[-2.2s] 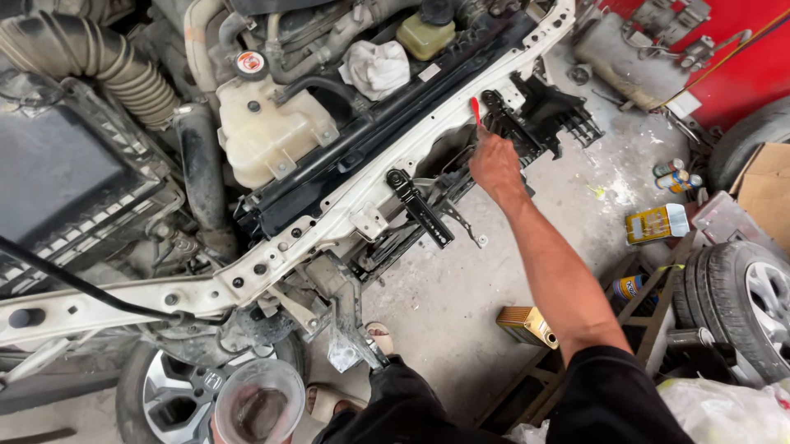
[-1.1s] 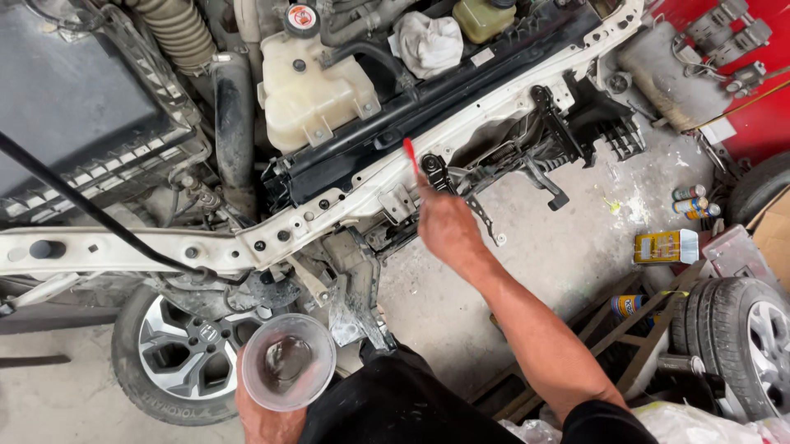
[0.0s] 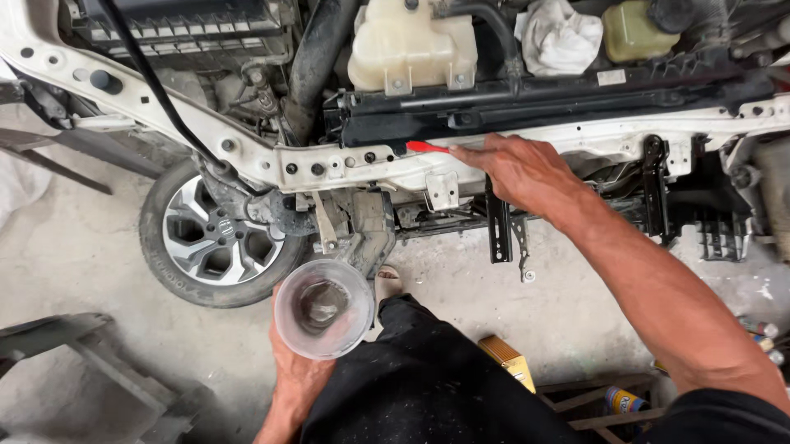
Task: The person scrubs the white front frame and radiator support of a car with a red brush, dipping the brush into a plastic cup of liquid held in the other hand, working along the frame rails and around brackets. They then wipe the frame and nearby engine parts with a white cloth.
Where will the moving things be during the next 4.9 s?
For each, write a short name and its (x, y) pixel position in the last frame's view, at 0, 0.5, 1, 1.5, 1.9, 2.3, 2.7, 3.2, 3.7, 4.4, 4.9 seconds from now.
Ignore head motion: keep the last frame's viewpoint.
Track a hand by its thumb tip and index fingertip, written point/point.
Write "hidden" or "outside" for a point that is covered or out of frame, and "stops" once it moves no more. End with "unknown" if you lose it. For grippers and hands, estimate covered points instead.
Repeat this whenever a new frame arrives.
red toothbrush: (442, 149) (433, 142) (446, 152) (393, 151) (382, 150) (343, 139) (305, 142) (370, 155) (322, 149) (337, 193) (317, 171)
clear plastic cup: (323, 310) (334, 323) (312, 326) (326, 310) (313, 312) (303, 309) (308, 306) (300, 302) (292, 299) (266, 311) (228, 324)
left hand: (353, 315)/(313, 277) (365, 324)/(320, 290) (344, 323)/(296, 290) (351, 310)/(301, 278) (338, 309)/(286, 281) (330, 308)/(280, 281) (329, 305)/(276, 278) (321, 298)/(263, 273) (317, 299)/(264, 273) (291, 312)/(241, 281) (244, 334)/(199, 286)
right hand: (521, 165)/(471, 149) (501, 147)/(443, 141) (503, 161)/(448, 147) (465, 162)/(410, 148) (439, 166)/(386, 150) (404, 143)/(373, 145) (374, 149)/(333, 143) (413, 160)/(367, 155) (398, 158)/(352, 151) (382, 227)/(347, 192) (344, 237)/(333, 193)

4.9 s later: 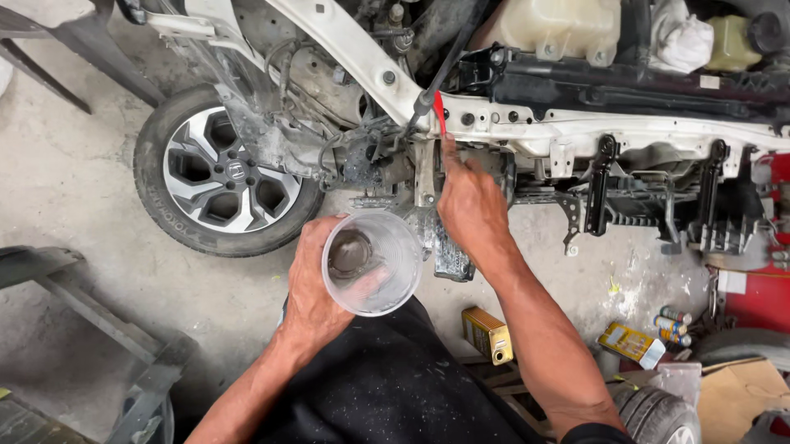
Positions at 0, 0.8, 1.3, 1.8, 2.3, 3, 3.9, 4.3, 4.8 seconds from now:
red toothbrush: (442, 123) (459, 129) (438, 148) (477, 144) (507, 134) (500, 120) (463, 140) (476, 136) (459, 132)
clear plastic cup: (372, 263) (382, 251) (386, 245) (402, 255) (408, 259) (397, 268) (393, 257) (413, 260) (419, 256)
left hand: (384, 275)/(345, 222) (392, 264)/(361, 212) (399, 260)/(366, 212) (415, 270)/(385, 223) (421, 275)/(394, 226) (406, 272)/(367, 227) (407, 262)/(364, 221) (434, 264)/(387, 233) (436, 261)/(390, 230)
right hand: (457, 193)/(453, 148) (473, 194)/(472, 151) (461, 202)/(455, 160) (488, 196)/(484, 161) (518, 185)/(511, 151) (527, 163)/(509, 129) (509, 170)/(474, 142) (504, 159)/(469, 134) (501, 164)/(473, 136)

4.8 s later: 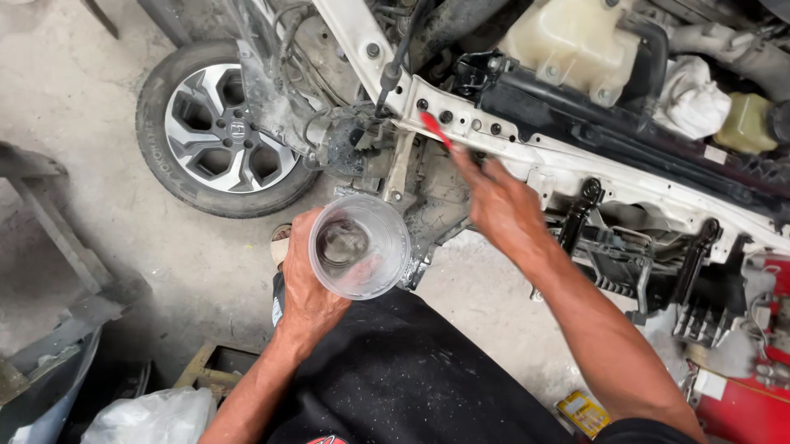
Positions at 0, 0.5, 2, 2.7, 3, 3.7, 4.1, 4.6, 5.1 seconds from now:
red toothbrush: (444, 138) (476, 135) (503, 172) (482, 126) (478, 112) (422, 139) (428, 148) (380, 220) (284, 218)
clear plastic cup: (358, 247) (361, 241) (395, 243) (390, 237) (378, 236) (361, 228) (312, 223) (269, 199) (278, 213)
left hand: (376, 257)/(335, 210) (381, 258)/(343, 208) (409, 257)/(379, 207) (398, 251)/(370, 199) (386, 248)/(355, 200) (373, 242)/(338, 196) (324, 241)/(296, 186) (269, 221)/(248, 161) (265, 226)/(255, 165)
right hand: (480, 182)/(457, 145) (506, 195)/(494, 153) (527, 216)/(516, 180) (513, 181)/(494, 143) (503, 146)/(484, 122) (443, 185)/(435, 142) (436, 196)/(438, 152) (389, 270)/(394, 234) (309, 251)/(299, 220)

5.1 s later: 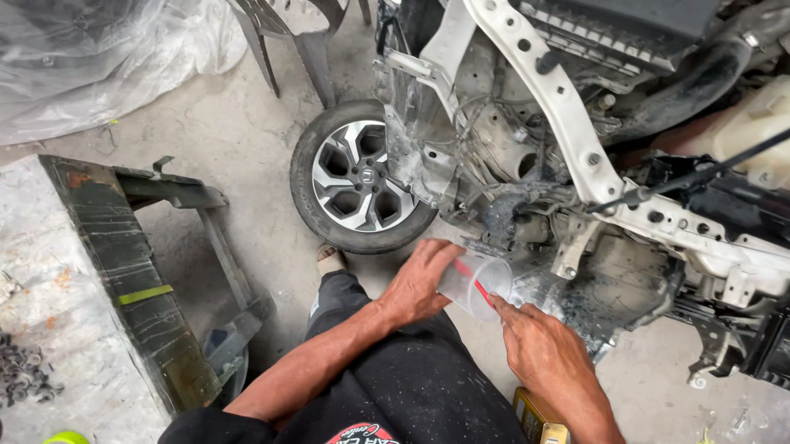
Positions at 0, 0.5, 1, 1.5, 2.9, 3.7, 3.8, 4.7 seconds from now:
red toothbrush: (481, 290) (403, 267) (536, 252) (578, 212) (628, 212) (600, 311) (574, 279) (553, 153)
clear plastic cup: (476, 285) (394, 262) (479, 205) (489, 212) (386, 135) (399, 151) (410, 159) (388, 115)
left hand: (458, 293)/(465, 244) (380, 266)/(404, 219) (468, 227)/(480, 167) (488, 235)/(505, 177) (386, 152)/(409, 109) (396, 166)/(413, 129) (407, 176)/(422, 138) (385, 133)/(395, 88)
right hand: (509, 324)/(492, 292) (420, 303)/(412, 274) (522, 303)/(537, 270) (541, 245)/(580, 219) (589, 224)/(617, 226) (563, 343)/(592, 326) (549, 317)/(576, 298) (508, 187)/(537, 163)

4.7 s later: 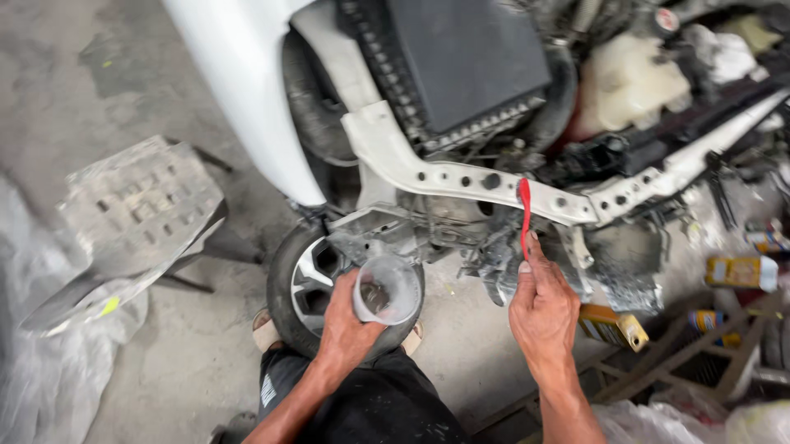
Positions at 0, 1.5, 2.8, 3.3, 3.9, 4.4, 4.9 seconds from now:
red toothbrush: (526, 221) (361, 79) (365, 101) (501, 224) (536, 225) (541, 238) (556, 242)
clear plastic cup: (386, 291) (336, 280) (344, 286) (346, 293) (384, 298) (376, 301) (369, 298)
left hand: (399, 307)/(370, 266) (347, 289)/(316, 255) (353, 305)/(326, 268) (362, 312)/(336, 271) (418, 311)/(393, 256) (396, 327)/(379, 273) (389, 326)/(376, 276)
right hand: (519, 267)/(521, 235) (392, 119)/(371, 90) (394, 143)/(379, 120) (500, 263)/(503, 224) (525, 265)/(545, 227) (527, 266)/(551, 239) (544, 243)/(557, 227)

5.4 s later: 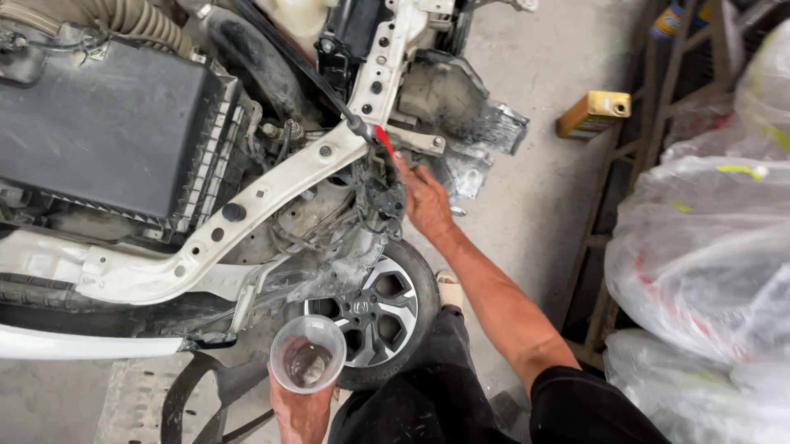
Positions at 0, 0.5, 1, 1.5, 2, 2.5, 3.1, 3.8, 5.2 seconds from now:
red toothbrush: (391, 150) (393, 119) (415, 96) (411, 76) (429, 95) (422, 288) (497, 229) (651, 16) (366, 47)
clear plastic cup: (307, 354) (376, 313) (401, 285) (375, 319) (396, 313) (384, 329) (445, 277) (633, 18) (489, 51)
left hand: (341, 360)/(294, 334) (408, 317)/(361, 297) (433, 295)/(385, 273) (411, 320)/(366, 303) (431, 316)/(388, 294) (402, 342)/(352, 333) (470, 265)/(416, 248) (617, 43)/outside (503, 36)/(471, 76)
right hand: (404, 177)/(387, 140) (416, 169)/(402, 130) (429, 134)/(410, 98) (413, 94)/(403, 66) (429, 112)/(418, 91) (469, 288)/(434, 278) (560, 235)/(519, 222) (725, 25)/(673, 11) (403, 9)/(377, 28)

